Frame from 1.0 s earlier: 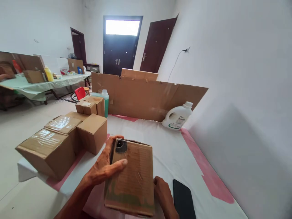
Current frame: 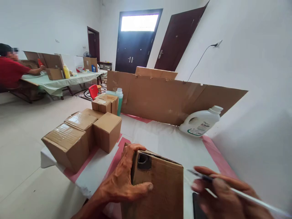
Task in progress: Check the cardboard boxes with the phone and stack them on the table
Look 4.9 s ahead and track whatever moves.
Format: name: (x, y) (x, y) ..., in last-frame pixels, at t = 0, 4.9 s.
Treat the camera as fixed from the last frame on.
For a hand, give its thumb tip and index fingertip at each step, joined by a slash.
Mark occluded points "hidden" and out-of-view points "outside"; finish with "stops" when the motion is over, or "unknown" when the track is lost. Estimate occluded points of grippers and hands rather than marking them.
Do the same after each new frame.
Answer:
cardboard box with green print: (155, 189) (141, 160)

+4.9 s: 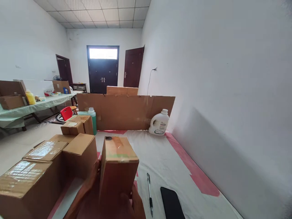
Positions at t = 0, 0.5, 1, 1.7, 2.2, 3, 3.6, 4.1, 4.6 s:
cardboard box with green print: (119, 173) (128, 142) (158, 134) (170, 131) (166, 131) stops
small brown cardboard box: (81, 155) (81, 155) (81, 155) (81, 155) (81, 155) (93, 157) (107, 159) (102, 164) (108, 150)
right hand: (124, 188)/(125, 172) (151, 143)/(141, 142) unknown

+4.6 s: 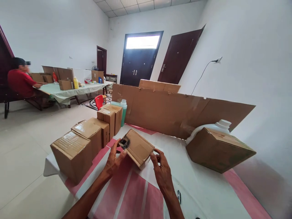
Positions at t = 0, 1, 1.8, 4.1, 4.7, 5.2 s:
small brown cardboard box: (138, 148) (151, 181) (156, 195) hidden hidden (148, 184)
black and white pen: (179, 198) (179, 198) (205, 191) hidden hidden hidden
black smartphone: outside outside outside (155, 207) (147, 203) (173, 218)
left hand: (125, 150)/(122, 140) (148, 170)/(143, 151) (153, 192)/(148, 161) unknown
right hand: (153, 153)/(152, 150) (175, 216)/outside (171, 181)/(170, 179) (178, 202)/(141, 194) (162, 193)/(135, 188) (201, 211)/(165, 193)

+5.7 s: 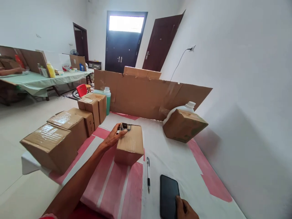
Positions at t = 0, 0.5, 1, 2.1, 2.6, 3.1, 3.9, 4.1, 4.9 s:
small brown cardboard box: (130, 145) (127, 151) (123, 159) (198, 134) (194, 136) (188, 138) stops
taped brown cardboard box: (50, 148) (50, 148) (50, 148) (50, 148) (50, 148) (62, 149) (120, 147) (114, 143) (109, 149)
black smartphone: (169, 197) (168, 188) stops

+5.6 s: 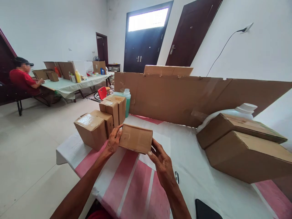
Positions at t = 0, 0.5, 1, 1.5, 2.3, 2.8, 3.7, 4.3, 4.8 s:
taped brown cardboard box: (136, 139) (140, 144) (138, 162) (134, 183) (134, 188) (139, 194) (135, 190) (134, 188) (135, 191)
black and white pen: (177, 178) (177, 178) (177, 178) (177, 178) (177, 178) (218, 204) (176, 193) outside outside
black smartphone: (208, 210) (208, 210) (208, 210) (208, 210) (208, 210) (208, 210) (208, 210) outside outside
left hand: (122, 128)/(124, 125) (124, 128)/(128, 124) (136, 140)/(132, 128) (150, 156)/(141, 150) (152, 163)/(141, 154) (160, 184)/(146, 156) (158, 179)/(144, 154) (156, 178)/(143, 154) (156, 182)/(144, 157)
right hand: (150, 150)/(151, 136) (149, 147)/(154, 133) (150, 156)/(149, 153) (156, 169)/(155, 160) (176, 196)/(178, 202) (189, 184)/(186, 183) (173, 199)/(176, 207) outside outside/(182, 211)

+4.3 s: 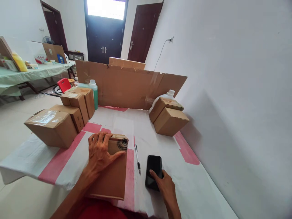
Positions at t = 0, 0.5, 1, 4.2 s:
taped brown cardboard box: (109, 168) (110, 171) (103, 171) (166, 148)
black smartphone: (154, 172) (150, 177) hidden (162, 162)
left hand: (123, 150)/(112, 136) (123, 152)/(113, 137) (106, 144)/(111, 139) (151, 169)/(141, 143)
right hand: (152, 169)/(155, 172) (165, 162)/(138, 162) (130, 152)/(109, 157) (173, 155)/(168, 160)

